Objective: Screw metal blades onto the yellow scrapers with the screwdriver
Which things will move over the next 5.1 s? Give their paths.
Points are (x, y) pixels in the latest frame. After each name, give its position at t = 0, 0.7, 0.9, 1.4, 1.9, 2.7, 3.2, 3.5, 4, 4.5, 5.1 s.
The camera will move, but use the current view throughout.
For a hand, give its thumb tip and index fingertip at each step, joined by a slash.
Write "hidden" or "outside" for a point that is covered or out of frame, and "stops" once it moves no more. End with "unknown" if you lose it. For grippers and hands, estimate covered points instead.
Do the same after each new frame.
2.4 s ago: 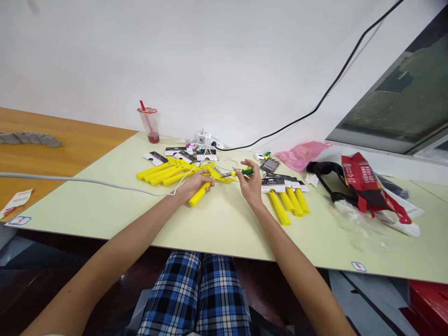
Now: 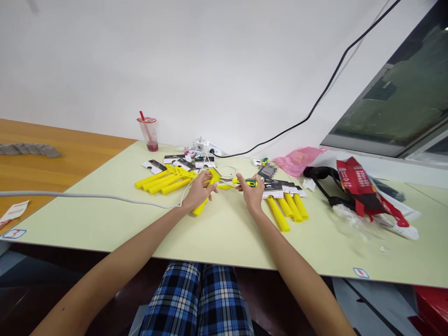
green and yellow screwdriver: (245, 182) (240, 175) (238, 178) (212, 164) (224, 168) (246, 176) (254, 171) (257, 171) (249, 179) (250, 179) (253, 178)
yellow scraper: (205, 195) (192, 179) (190, 178) (182, 176) (186, 178) (193, 184) (220, 137) (228, 138) (227, 151) (224, 160) (227, 155)
black and white cardboard sleeve: hidden hidden hidden hidden hidden (227, 164) (229, 168) (231, 167) (229, 175) (232, 179) (235, 176)
left hand: (222, 187)/(212, 177) (198, 166)/(192, 159) (192, 162)/(185, 160) (183, 159)/(180, 159) (186, 160)/(184, 162) (194, 169)/(201, 164) (219, 122)/(220, 126) (230, 123)/(227, 127) (236, 147)/(231, 131) (226, 148)/(225, 131) (229, 144)/(225, 129)
right hand: (238, 173)/(250, 183) (243, 171)/(243, 174) (240, 173)/(239, 177) (200, 164)/(210, 170) unknown

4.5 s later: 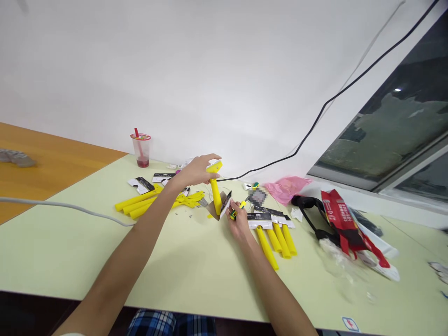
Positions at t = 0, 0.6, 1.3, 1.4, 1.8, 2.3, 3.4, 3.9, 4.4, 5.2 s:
green and yellow screwdriver: (240, 207) (243, 207) (251, 205) (251, 205) (249, 203) (253, 203) (243, 203) (236, 208) (229, 217) (231, 204)
yellow scraper: (216, 189) (219, 182) (221, 189) (222, 191) (229, 208) (232, 212) (227, 213) (226, 210) (222, 216) (223, 211)
black and white cardboard sleeve: (223, 205) (226, 203) (225, 203) (223, 203) (222, 203) (226, 200) (229, 191) (230, 188) (221, 194) (221, 190)
left hand: (219, 177)/(219, 160) (222, 172)/(219, 157) (223, 178)/(221, 166) (224, 180)/(223, 168) (231, 191)/(219, 188) (236, 191)/(222, 193) (238, 190)/(236, 180) (231, 187)/(235, 185) (221, 195)/(224, 193) (218, 186)/(221, 185)
right hand: (230, 199)/(238, 206) (234, 197)/(241, 206) (238, 194)/(247, 205) (237, 194)/(245, 205) (234, 195)/(244, 204) (239, 193)/(247, 204) (232, 196)/(237, 205) (232, 197)/(227, 200) (223, 208)/(219, 211) (218, 200)/(223, 206)

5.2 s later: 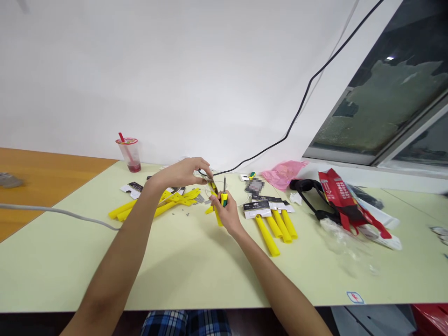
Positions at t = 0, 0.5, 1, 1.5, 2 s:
green and yellow screwdriver: (224, 197) (222, 212) (221, 210) (224, 199) (222, 200)
left hand: (207, 181)/(212, 179) (208, 177)/(204, 183) (213, 174)/(208, 181) (219, 178)/(202, 187) (212, 186)/(206, 185)
right hand: (210, 195)/(217, 200) (212, 196)/(210, 197) (211, 198)/(211, 198) (218, 195)/(214, 188) (216, 196)/(212, 187)

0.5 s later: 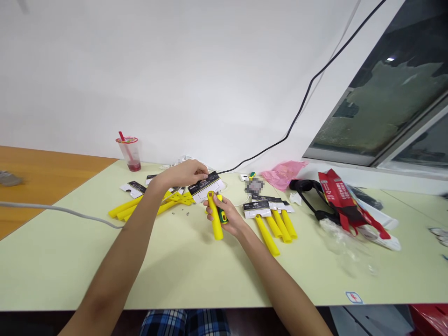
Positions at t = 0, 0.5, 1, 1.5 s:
green and yellow screwdriver: (222, 212) (221, 210) (224, 199) (222, 199)
yellow scraper: (214, 213) (214, 211) (220, 198) (219, 199)
left hand: (208, 177)/(205, 182) (213, 174)/(209, 181) (219, 177)/(203, 187) (212, 186)/(207, 184)
right hand: (212, 195)/(210, 197) (211, 198)/(212, 197) (218, 195)/(215, 188) (217, 196)/(213, 187)

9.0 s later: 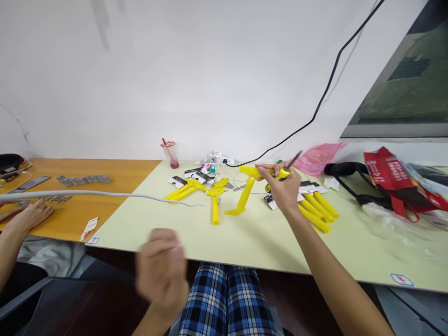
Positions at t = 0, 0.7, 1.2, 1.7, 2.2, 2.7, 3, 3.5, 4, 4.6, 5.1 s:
green and yellow screwdriver: (283, 173) (254, 190) (243, 196) (243, 197) (243, 196) (244, 194) (248, 191) (259, 190) (250, 194) (247, 195) (248, 201)
yellow scraper: (246, 189) (221, 200) (206, 200) (206, 201) (210, 203) (210, 203) (209, 203) (221, 208) (220, 206) (222, 208) (223, 212)
yellow scraper: (216, 203) (216, 203) (216, 203) (216, 203) (216, 203) (201, 212) (204, 208) (210, 201) stops
small yellow clamp plate: (233, 212) (233, 212) (233, 212) (232, 203) (234, 200) (238, 200) (242, 202) (242, 202) (239, 199) (240, 194) (237, 206)
left hand: (191, 238)/(189, 228) (225, 183)/(222, 179) (214, 185)/(220, 177) (211, 178)/(222, 177) (209, 175)/(226, 180) (214, 175)/(219, 185) (217, 179)/(216, 185) (228, 188)/(228, 190) (225, 183)/(228, 186) (231, 185)/(231, 190) (237, 191)/(234, 193)
right hand: (259, 167)/(276, 176) (242, 180)/(248, 188) (234, 207)/(237, 203) (236, 207)/(239, 202) (238, 204)/(242, 200) (239, 203)/(244, 199) (240, 195)/(246, 195) (244, 185)/(255, 187) (241, 203)/(248, 202) (243, 199)/(245, 202) (235, 207)/(244, 206)

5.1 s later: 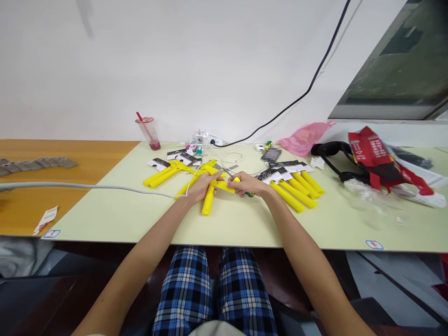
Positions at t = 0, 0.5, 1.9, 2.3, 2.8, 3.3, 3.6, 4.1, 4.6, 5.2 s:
green and yellow screwdriver: (237, 181) (241, 179) (238, 182) (241, 178) (247, 174) (246, 176) (247, 176) (246, 176) (239, 180) (238, 182)
yellow scraper: (210, 194) (211, 192) (208, 191) (209, 187) (211, 195) (216, 196) stops
small yellow clamp plate: (225, 187) (225, 176) (220, 175) (227, 166) (240, 156) (234, 162) (237, 162) (234, 164) (225, 172) (222, 174)
left hand: (225, 171)/(222, 174) (226, 174)/(222, 176) (210, 162)/(217, 172) (207, 165)/(215, 168) (222, 174)/(223, 175) (221, 174)/(222, 173) (219, 173)/(221, 170) (215, 165)/(223, 171) (219, 168)/(224, 172) (216, 169)/(221, 172)
right hand: (223, 188)/(233, 187) (222, 177)/(234, 178) (224, 182)/(226, 178) (230, 175)/(232, 170) (236, 160)/(241, 162) (233, 166)/(237, 158) (235, 163)/(243, 165) (233, 165)/(241, 162) (228, 168)/(234, 170) (225, 170)/(231, 174)

